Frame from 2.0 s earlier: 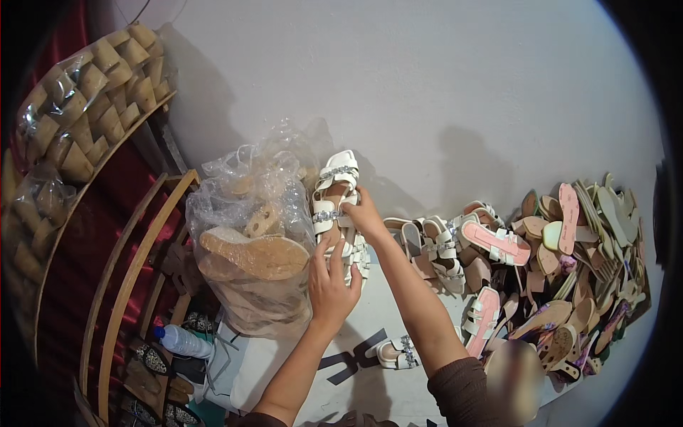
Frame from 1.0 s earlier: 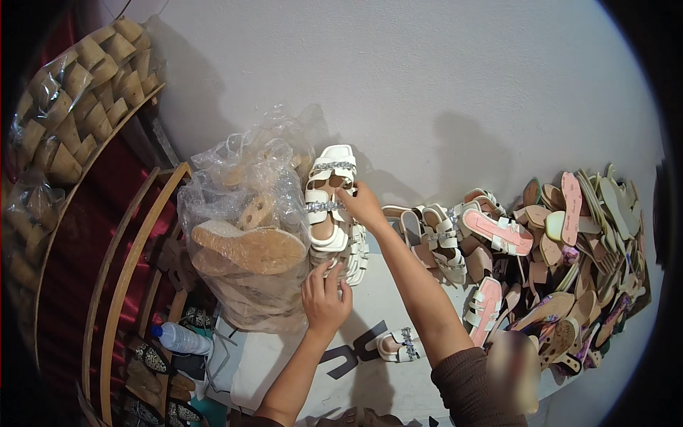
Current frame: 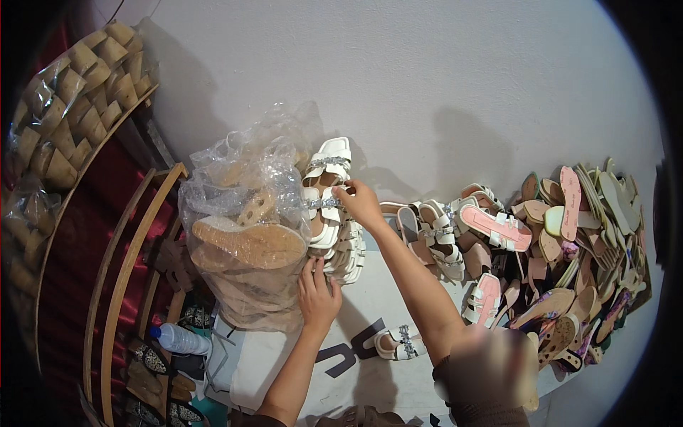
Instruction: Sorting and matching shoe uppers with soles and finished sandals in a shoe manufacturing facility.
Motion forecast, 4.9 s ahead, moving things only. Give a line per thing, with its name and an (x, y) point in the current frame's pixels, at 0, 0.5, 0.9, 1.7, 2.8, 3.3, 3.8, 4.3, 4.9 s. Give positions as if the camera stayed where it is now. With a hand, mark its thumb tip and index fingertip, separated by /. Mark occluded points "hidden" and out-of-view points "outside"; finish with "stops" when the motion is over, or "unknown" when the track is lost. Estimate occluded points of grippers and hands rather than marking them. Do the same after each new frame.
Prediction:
nested pair of white rhinestone sandals: (440, 238) (440, 238) (440, 238) (440, 238) (437, 246) (433, 272) (399, 282) (385, 259) (383, 239)
pink block-heel mule: (414, 240) (414, 240) (414, 240) (414, 240) (408, 242) (381, 297) (365, 314) (345, 335) (345, 335)
left hand: (330, 279)/(319, 258) (355, 295)/(324, 275) (357, 275)/(324, 261) (383, 308)/(370, 286) (411, 271)/(408, 256) (368, 321)/(370, 309) (376, 337)/(375, 314) (369, 314)/(361, 286) (397, 286)/(397, 257)
right hand: (334, 190)/(346, 185) (366, 222)/(371, 212) (363, 252)/(364, 242) (401, 300)/(404, 285) (444, 265)/(447, 256) (438, 280)/(438, 278) (407, 287)/(406, 285) (392, 265)/(391, 264) (406, 249)/(408, 233)

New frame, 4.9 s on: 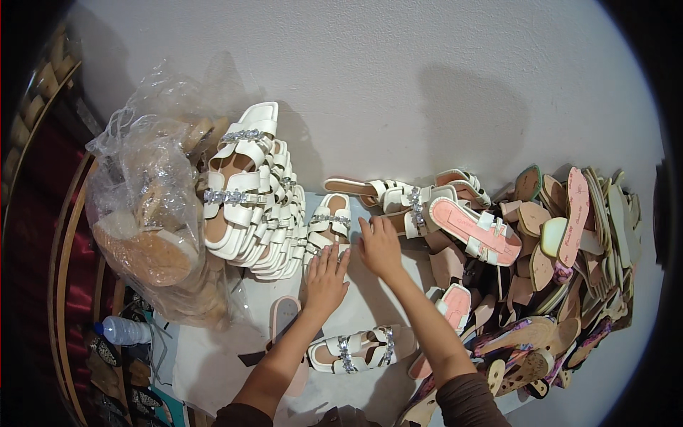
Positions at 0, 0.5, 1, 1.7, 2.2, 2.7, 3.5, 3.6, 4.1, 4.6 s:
white rhinestone sandal: (365, 190) (367, 190) (384, 280) (337, 313) (316, 300) (321, 269) (348, 305) (352, 304) (328, 234) (328, 229)
white rhinestone sandal: (412, 217) (412, 217) (412, 217) (398, 251) (384, 240) (369, 314) (354, 316) (357, 314) (329, 239) (328, 235)
left hand: (347, 283)/(349, 250) (352, 259)/(356, 241) (339, 291)/(334, 277) (334, 317)/(354, 299) (283, 285)/(321, 273) (293, 257)/(323, 242) (313, 281)/(347, 273) (315, 276)/(348, 272) (317, 248)/(311, 240) (319, 251)/(304, 239)
right hand: (361, 239)/(366, 220) (379, 198)/(378, 186) (385, 262)/(379, 254) (383, 244)/(379, 228) (403, 252)/(420, 251) (400, 322)/(387, 329) (376, 358)/(378, 329) (388, 339)/(407, 310) (333, 256)/(341, 245) (328, 270)/(344, 253)

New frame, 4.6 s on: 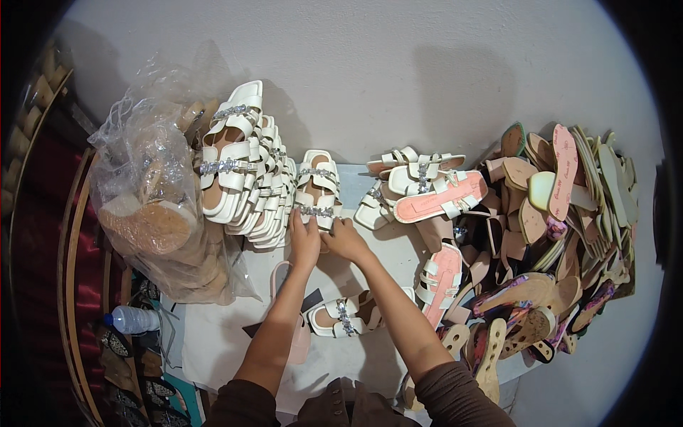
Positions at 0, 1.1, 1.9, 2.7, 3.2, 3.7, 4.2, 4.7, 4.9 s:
nested pair of white rhinestone sandals: (359, 314) (360, 284) (315, 186) (313, 193) stops
white rhinestone sandal: (420, 178) (420, 178) (420, 178) (419, 183) (421, 224) (383, 309) (359, 297) (355, 283) (352, 283)
white sandal with pink underside: (441, 197) (441, 197) (441, 197) (441, 197) (441, 197) (441, 197) (441, 197) (433, 231) (438, 223)
left hand: (311, 219)/(296, 210) (347, 291)/(369, 273) (311, 231)/(303, 203) (364, 232)/(365, 213) (354, 264)/(349, 249) (359, 302)/(363, 289) (334, 292)/(361, 289) (331, 283)/(355, 280) (324, 281)/(350, 277)
right hand: (322, 237)/(336, 220) (375, 305)/(376, 275) (309, 205)/(335, 196) (411, 203)/(408, 191) (400, 257)/(397, 252) (371, 330)/(370, 326) (410, 300)/(401, 289) (442, 227)/(434, 216) (443, 216)/(432, 205)

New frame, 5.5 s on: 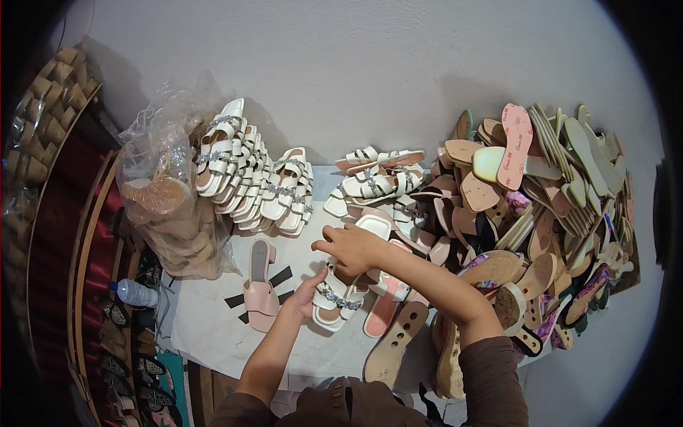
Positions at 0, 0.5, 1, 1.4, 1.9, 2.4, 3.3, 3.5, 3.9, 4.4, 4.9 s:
white rhinestone sandal: (343, 285) (342, 252) (291, 180) (281, 170) (278, 167) (279, 175) (279, 175) (279, 175) (279, 175) hidden hidden
white sandal with pink underside: (352, 269) (345, 243) (293, 174) (282, 166) (279, 164) (280, 170) (280, 170) (280, 170) (280, 170) hidden hidden
nested pair of white rhinestone sandals: (382, 184) (382, 184) (382, 184) (382, 184) (382, 181) (383, 185) (375, 173) (367, 174) (337, 166) (277, 159) (274, 165)
left hand: (325, 268)/(345, 275) (321, 245)/(339, 247) (274, 193)/(266, 187) (273, 186)/(268, 178) (296, 189)/(288, 171) (362, 206)/(358, 176) (357, 207)/(341, 169) (357, 210)/(333, 174) (321, 219)/(310, 181) (281, 196)/(260, 173) (282, 197)/(259, 180)
right hand: (340, 263)/(323, 247) (368, 208)/(376, 199) (290, 205)/(306, 184) (278, 193)/(292, 174) (371, 184)/(382, 164) (388, 182)/(401, 171) (397, 163)/(399, 163) (388, 166)/(390, 161) (358, 147)/(365, 149) (280, 164)/(300, 144) (286, 177)/(292, 158)

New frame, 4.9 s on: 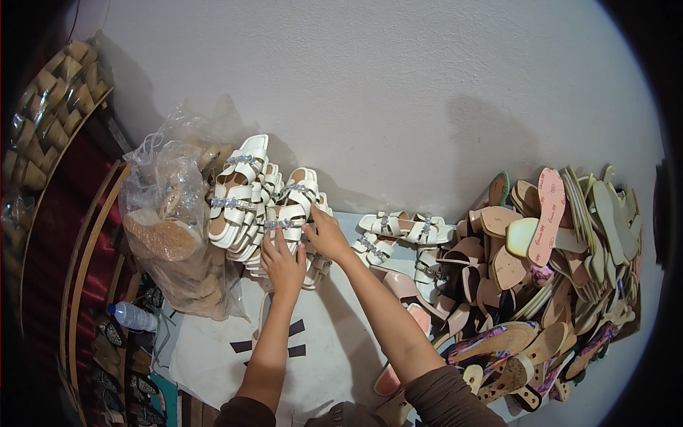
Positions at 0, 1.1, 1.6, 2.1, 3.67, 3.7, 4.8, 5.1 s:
white rhinestone sandal: (374, 250) (364, 254) (353, 283) (331, 355) (341, 365) stops
nested pair of white rhinestone sandals: (406, 227) (403, 228) (419, 267) (364, 372) (370, 347) (372, 346) (367, 334) (345, 300)
left hand: (297, 248)/(274, 228) (363, 274)/(352, 242) (345, 317)/(322, 287) (330, 378)/(309, 360) (341, 365)/(332, 331) (341, 364)/(332, 329) (342, 348)/(327, 324) (328, 324)/(312, 307)
right hand: (303, 227)/(311, 205) (386, 238)/(390, 218) (398, 241)/(395, 216) (349, 358)/(336, 348) (390, 311)/(400, 291) (389, 311)/(399, 291) (402, 286)/(406, 273) (360, 299)/(378, 269)

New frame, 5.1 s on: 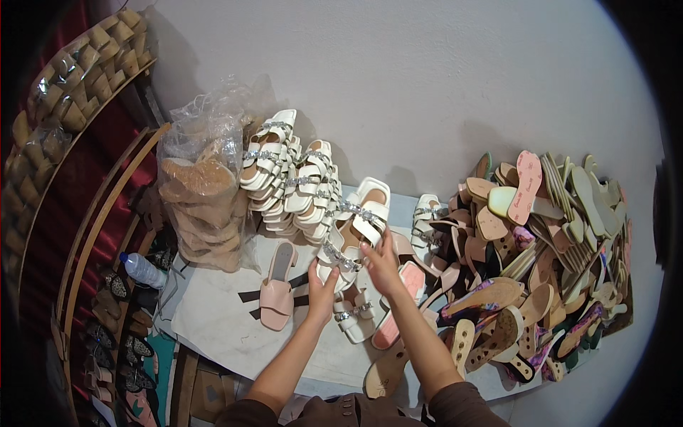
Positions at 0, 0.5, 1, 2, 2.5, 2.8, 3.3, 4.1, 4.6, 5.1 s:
white rhinestone sandal: (353, 306) (353, 306) (353, 306) (348, 300) (340, 308) (329, 315) (319, 337) (318, 335) (319, 326) (301, 187)
nested pair of white rhinestone sandals: (354, 234) (325, 176) (315, 166) (309, 163) stops
white sandal with pink underside: (400, 303) (400, 303) (400, 303) (400, 303) (400, 304) (384, 306) (358, 282) (328, 323) (330, 315) (318, 177)
left hand: (336, 270)/(321, 258) (309, 205)/(293, 192) (306, 207)/(296, 186) (334, 308)/(338, 295) (350, 341)/(352, 309) (326, 341)/(345, 319) (308, 353)/(331, 344) (313, 353)/(320, 338) (323, 341)/(319, 313) (311, 208)/(295, 177)
right hand: (366, 244)/(381, 225) (326, 194)/(352, 174) (308, 180)/(328, 167) (345, 316)/(343, 306) (391, 300)/(404, 278) (399, 297)/(405, 272) (371, 287)/(382, 275) (348, 333)/(353, 309) (339, 335)/(352, 317) (327, 201)/(350, 181)

